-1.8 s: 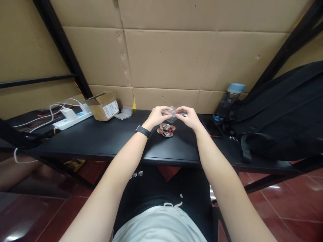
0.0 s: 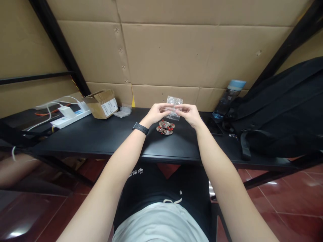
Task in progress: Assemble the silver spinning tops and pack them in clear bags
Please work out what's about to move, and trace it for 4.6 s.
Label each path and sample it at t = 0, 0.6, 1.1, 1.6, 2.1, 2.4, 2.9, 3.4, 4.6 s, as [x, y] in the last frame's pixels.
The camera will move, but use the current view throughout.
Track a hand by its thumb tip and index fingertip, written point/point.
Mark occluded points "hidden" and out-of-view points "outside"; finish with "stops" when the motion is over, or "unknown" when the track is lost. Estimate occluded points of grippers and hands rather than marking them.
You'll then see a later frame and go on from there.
clear plastic bag: [174, 108] [171, 107] [169, 112] [112, 105] [123, 111] [125, 111] [123, 101] [123, 106] [126, 109]
left hand: [172, 113]/[174, 106] [169, 111]/[168, 93] [164, 115]/[165, 115] [112, 111]/[118, 107] [117, 114]/[123, 112] [119, 116]/[125, 113] [117, 105]/[121, 101] [120, 109]/[123, 104] [127, 114]/[128, 113]
right hand: [175, 113]/[175, 105] [173, 114]/[172, 105] [174, 114]/[178, 97] [175, 112]/[181, 97] [175, 113]/[179, 100] [174, 114]/[177, 101] [173, 116]/[175, 103] [172, 117]/[174, 103] [171, 122]/[169, 110]

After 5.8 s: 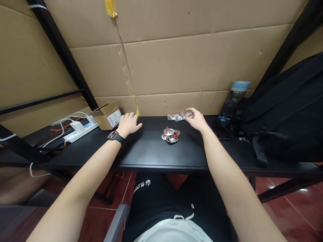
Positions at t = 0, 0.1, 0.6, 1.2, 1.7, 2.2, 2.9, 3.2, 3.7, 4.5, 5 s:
clear plastic bag: [177, 117] [178, 117] [179, 116] [168, 120] [169, 120] [173, 118] [174, 115] [175, 116] [174, 117] [174, 121] [125, 114]
silver and red spinning top: [177, 118] [178, 117] [179, 116] [166, 122] [168, 124] [164, 127] [159, 131] stops
left hand: [142, 124]/[139, 117] [154, 123]/[153, 116] [171, 119]/[171, 117] [164, 115]/[162, 115] [170, 114]/[170, 115] [171, 114]/[172, 113] [172, 117]/[168, 113] [171, 120]/[173, 117] [171, 121]/[167, 104] [170, 122]/[175, 116] [122, 116]/[121, 114]
right hand: [186, 118]/[186, 112] [189, 117]/[188, 111] [186, 119]/[185, 114] [179, 122]/[179, 119] [174, 126]/[173, 120] [175, 121]/[177, 122] [177, 118]/[180, 115] [177, 121]/[175, 116] [178, 121]/[181, 106] [178, 122]/[177, 114] [177, 123]/[177, 115]

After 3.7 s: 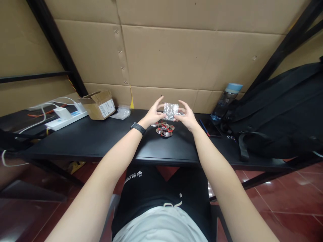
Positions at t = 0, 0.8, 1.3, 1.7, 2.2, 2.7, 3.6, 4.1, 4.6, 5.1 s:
clear plastic bag: [171, 112] [170, 116] [118, 105] [124, 111] hidden hidden hidden hidden hidden hidden
clear plastic bag: hidden hidden [170, 114] [170, 114] [168, 115] [168, 114] [170, 111] [166, 109] [164, 111] [176, 107]
silver and red spinning top: hidden hidden hidden hidden hidden hidden [173, 108] [170, 108] [167, 112] [160, 117]
left hand: [167, 116]/[165, 98] [166, 116]/[172, 111] [116, 107]/[115, 105] [123, 114]/[117, 110] [130, 106]/[128, 99] [147, 111]/[149, 104] [165, 113]/[165, 113] [163, 113]/[163, 112] [163, 114]/[163, 115] [159, 116]/[156, 117]
right hand: [174, 116]/[178, 101] [174, 117]/[173, 109] [172, 118]/[173, 110] [173, 118]/[172, 112] [174, 122]/[168, 119] [173, 124]/[166, 117] [176, 109]/[175, 109] [173, 109]/[176, 108] [170, 112]/[175, 109] [181, 108]/[182, 106]

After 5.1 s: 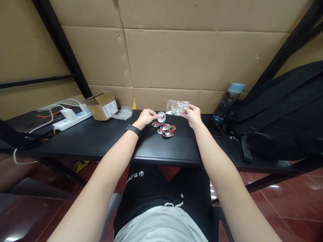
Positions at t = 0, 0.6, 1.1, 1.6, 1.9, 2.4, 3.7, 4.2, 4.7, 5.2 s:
clear plastic bag: [177, 108] [168, 113] [167, 117] [167, 113] [168, 114] [166, 118] [124, 110] [125, 112] [127, 111] hidden
left hand: [161, 116]/[158, 118] [157, 115]/[155, 115] [165, 117]/[165, 112] [162, 112]/[161, 111] [161, 112]/[161, 111] [157, 114]/[167, 109] [119, 105]/[120, 103] [129, 118]/[125, 116] [130, 113]/[129, 109] [151, 117]/[154, 112]
right hand: [182, 109]/[184, 106] [174, 115]/[179, 111] [168, 118]/[170, 111] [169, 113]/[171, 114] [172, 111]/[174, 108] [171, 116]/[172, 115] [170, 118]/[169, 117] [170, 120]/[169, 119] [190, 117]/[188, 114] [184, 119]/[186, 114]

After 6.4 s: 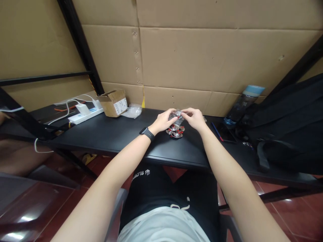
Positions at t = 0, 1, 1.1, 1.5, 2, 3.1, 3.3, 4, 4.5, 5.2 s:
clear plastic bag: [177, 118] [177, 114] [177, 115] [173, 114] [135, 103] [135, 109] [134, 110] [134, 110] [138, 110] hidden
silver and red spinning top: [179, 116] [179, 118] [178, 119] [180, 123] stops
bunch of empty clear bags: [132, 112] [132, 112] [132, 112] [132, 112] [132, 112] [132, 112] [132, 112] [132, 112] [140, 113] [140, 112]
left hand: [176, 118]/[178, 112] [175, 117]/[174, 107] [174, 117]/[173, 109] [166, 113]/[169, 112] [132, 104]/[133, 102] [131, 101]/[131, 103] [130, 112]/[128, 108] [128, 113]/[127, 106] [138, 114]/[135, 109] [138, 116]/[138, 109]
right hand: [181, 114]/[180, 113] [182, 109]/[181, 105] [181, 110]/[182, 105] [181, 112]/[184, 110] [180, 113]/[182, 114] [177, 117]/[179, 119] [177, 118]/[179, 120] [177, 119]/[179, 121] stops

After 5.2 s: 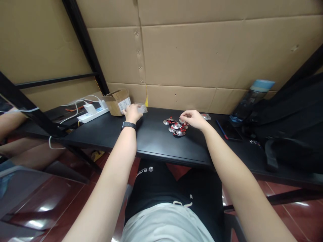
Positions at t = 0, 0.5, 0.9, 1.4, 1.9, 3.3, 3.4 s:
bunch of empty clear bags: [141, 110] [136, 105] [142, 106] [146, 107] [145, 106] [139, 109] [140, 109]
left hand: [142, 115]/[142, 108] [134, 102]/[130, 94] [141, 103]/[141, 97] [146, 104]/[147, 102] [148, 107]/[148, 101] [140, 114]/[140, 113] [143, 113]/[140, 114]

